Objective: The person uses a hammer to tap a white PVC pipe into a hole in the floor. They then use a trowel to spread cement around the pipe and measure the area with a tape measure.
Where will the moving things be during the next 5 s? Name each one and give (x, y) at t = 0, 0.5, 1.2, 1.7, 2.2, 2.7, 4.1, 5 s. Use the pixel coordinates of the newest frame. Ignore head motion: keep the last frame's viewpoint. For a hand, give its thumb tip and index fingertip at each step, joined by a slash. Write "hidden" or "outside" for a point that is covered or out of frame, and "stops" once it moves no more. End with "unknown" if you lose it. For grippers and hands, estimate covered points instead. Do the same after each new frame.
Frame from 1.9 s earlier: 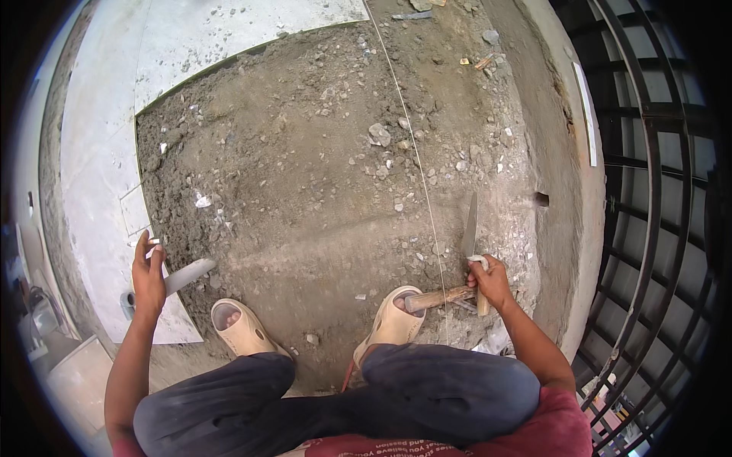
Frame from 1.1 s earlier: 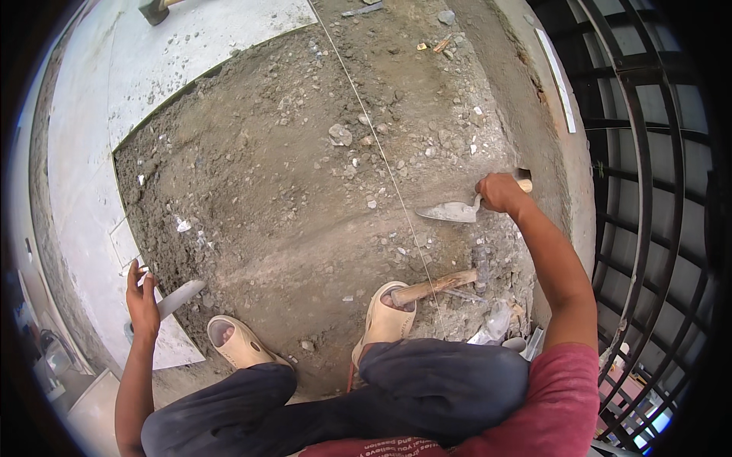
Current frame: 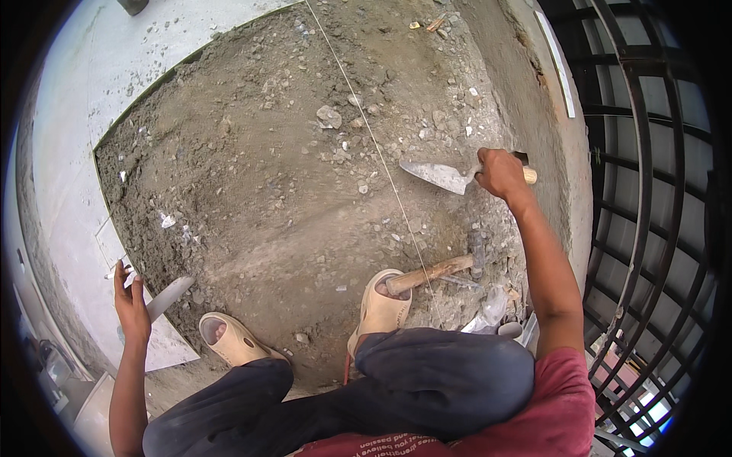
metal trowel with wooden handle: (463, 178) (462, 104) (462, 104) (462, 104) (462, 104) (462, 104) (235, 254) (216, 281)
steel hammer with worn wooden handle: (446, 268) (441, 270) (521, 255) (390, 301) (304, 351) stops
cigarette: (124, 272) (124, 276) (151, 246) (148, 241) (129, 247) (126, 244) (111, 257) (108, 262)
left hand: (133, 276)/(119, 259) (129, 282)/(118, 264) (149, 263)/(142, 242) (148, 265)/(140, 242) (136, 262)/(125, 243) (133, 258)/(121, 240) (126, 264)/(106, 250) (125, 256)/(108, 244)
right hand: (483, 172)/(483, 163) (453, 236)/(471, 250) (542, 238)/(539, 244) (399, 323)/(416, 305) (237, 322)/(227, 301) (253, 341)/(247, 331) (282, 277)/(289, 257) (244, 285)/(262, 271)

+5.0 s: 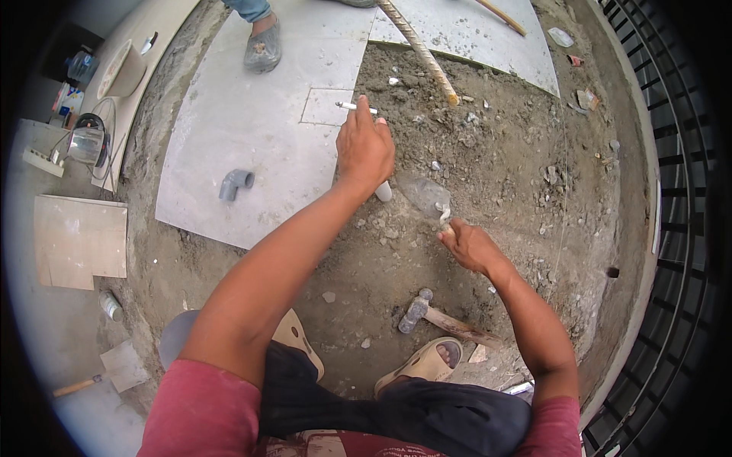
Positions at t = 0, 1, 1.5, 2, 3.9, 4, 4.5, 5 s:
metal trowel with wooden handle: (439, 209) (411, 228) (446, 213) (406, 247) (368, 340) stops
steel hammer with worn wooden handle: (443, 321) (443, 321) (443, 321) (443, 321) (443, 321) (443, 321) (442, 319) (565, 334)
flat steel chisel: (552, 328) (552, 328) (552, 328) (552, 328) (455, 285) (443, 256) (406, 239) (418, 231)
cigarette: (357, 109) (356, 108) (357, 109) (353, 104) (415, 440) stops
left hand: (382, 122)/(360, 100) (379, 122)/(361, 102) (380, 124)/(362, 104) (378, 117)/(361, 96) (459, 286)/(454, 300) (444, 258)/(450, 273) (405, 235)/(415, 244) (408, 219)/(421, 230)
right hand: (442, 233)/(454, 234) (417, 262)/(422, 248) (442, 240)/(450, 235) (404, 280)/(411, 269) (468, 298)/(472, 283) (462, 300)/(471, 278) (458, 339)/(464, 327) (533, 349)/(541, 322)

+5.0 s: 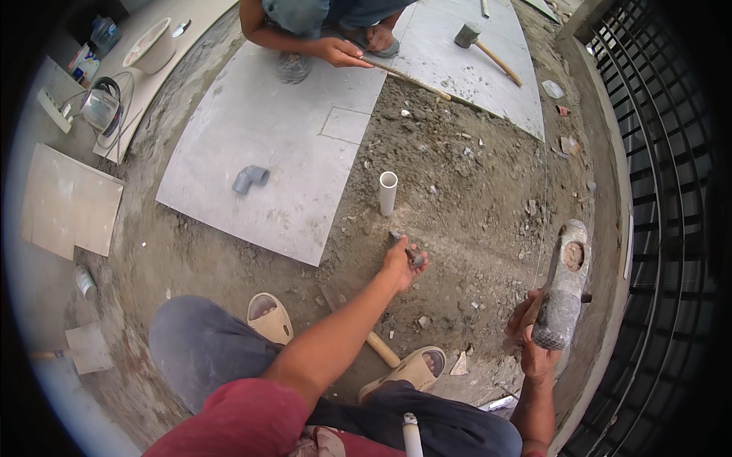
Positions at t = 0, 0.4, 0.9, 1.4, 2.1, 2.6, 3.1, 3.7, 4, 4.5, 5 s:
steel hammer with worn wooden handle: (551, 306) (477, 293) (444, 280) (476, 317) (442, 286) (440, 283) (435, 302) (432, 291) (463, 282) (470, 278) (429, 279)
flat steel chisel: (408, 250) (407, 248) (407, 246) (411, 245) (407, 245) (408, 246) (405, 245) (401, 247) (398, 242) (399, 242) (392, 242)
left hand: (402, 235)/(414, 246) (405, 232)/(410, 240) (402, 229)/(410, 236) (405, 229)/(411, 236) (404, 226)/(409, 234) (406, 231)/(410, 239) (401, 228)/(405, 237) (401, 231)/(405, 240) (404, 235)/(408, 248) (392, 227)/(399, 237) (387, 224)/(392, 232)
right hand: (524, 326)/(528, 308) (466, 316)/(464, 318) (441, 308)/(449, 304) (450, 297)/(459, 294) (447, 299)/(453, 293) (451, 303)/(457, 296) (443, 298)/(451, 291) (447, 301)/(454, 297) (450, 310)/(455, 315) (448, 306)/(460, 311) (437, 305)/(444, 300)

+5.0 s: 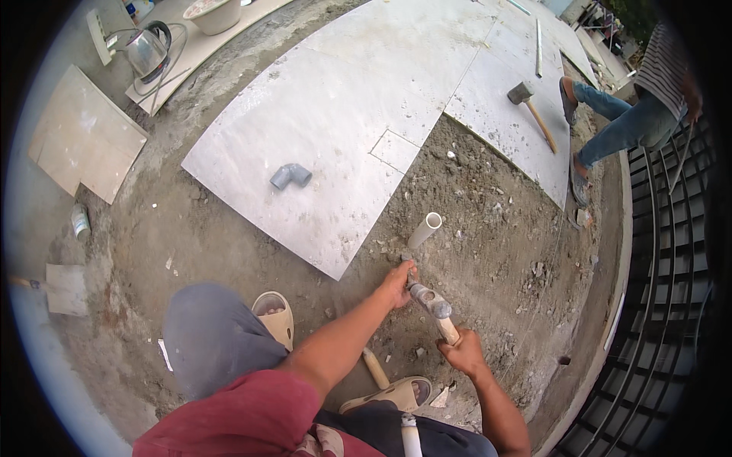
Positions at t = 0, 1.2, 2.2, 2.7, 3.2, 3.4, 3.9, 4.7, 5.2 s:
steel hammer with worn wooden handle: (441, 318) (445, 320) (431, 322) (467, 319) (439, 315) (466, 315) (435, 313) (446, 391) (429, 361)
right hand: (441, 342)/(447, 339) (445, 340)/(451, 333) (444, 340)/(450, 341) (445, 344)/(453, 348) (446, 333)/(457, 336) (447, 335)/(458, 338) (444, 338)/(449, 330) (426, 348)/(434, 340) (423, 330)/(430, 325)

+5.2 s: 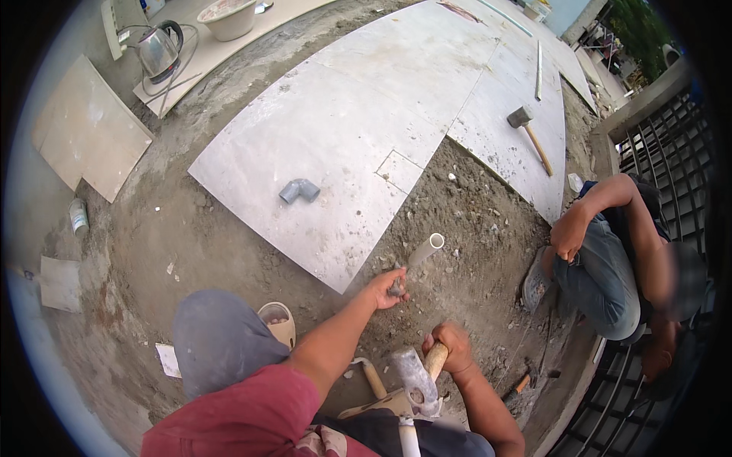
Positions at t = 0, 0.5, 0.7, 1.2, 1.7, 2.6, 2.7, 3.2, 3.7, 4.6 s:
steel hammer with worn wooden handle: (427, 370) (435, 344) (455, 344) (474, 360) (517, 411) (461, 370) (463, 398) (458, 336) (566, 326) (542, 259)
flat steel chisel: (396, 283) (396, 283) (415, 306) (432, 296) (426, 293) (417, 295) (416, 294) (424, 284) (445, 260) (456, 249)
left hand: (403, 270)/(400, 277) (402, 289)/(394, 292) (426, 298)/(424, 304) (435, 281)/(433, 288) (429, 280)/(429, 288) (423, 281)/(423, 290) (422, 281)/(422, 289) (429, 279)/(430, 285) (444, 252)/(451, 257) (442, 244)/(451, 246)
right hand: (421, 341)/(429, 337) (427, 367)/(432, 360) (435, 366)/(443, 371) (454, 353)/(461, 357) (489, 370)/(493, 370) (441, 370)/(452, 365) (440, 371)/(453, 367) (442, 360)/(446, 360) (535, 328)/(539, 318) (513, 262)/(512, 268)

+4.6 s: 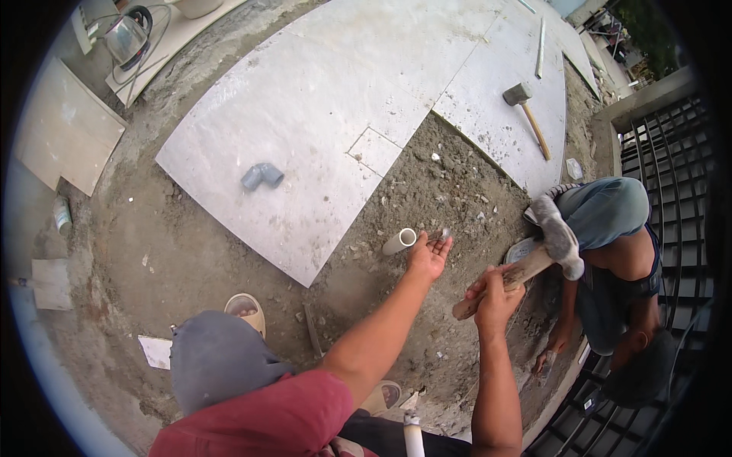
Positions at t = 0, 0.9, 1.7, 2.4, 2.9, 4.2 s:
steel hammer with worn wooden handle: (527, 266) (549, 218) (607, 190) (479, 279) (635, 273) (624, 176)
flat steel chisel: (436, 236) (435, 233) (434, 231) (429, 276) (429, 237) (433, 223)
left hand: (421, 231)/(432, 233) (418, 227)/(431, 230) (416, 225)/(424, 229) (435, 273)/(437, 279) (414, 221)/(425, 228) (410, 215)/(432, 220)
right hand: (493, 267)/(492, 272) (517, 254)/(532, 243) (573, 182)/(578, 193) (457, 306)/(465, 306) (611, 277)/(600, 277) (611, 163)/(601, 177)

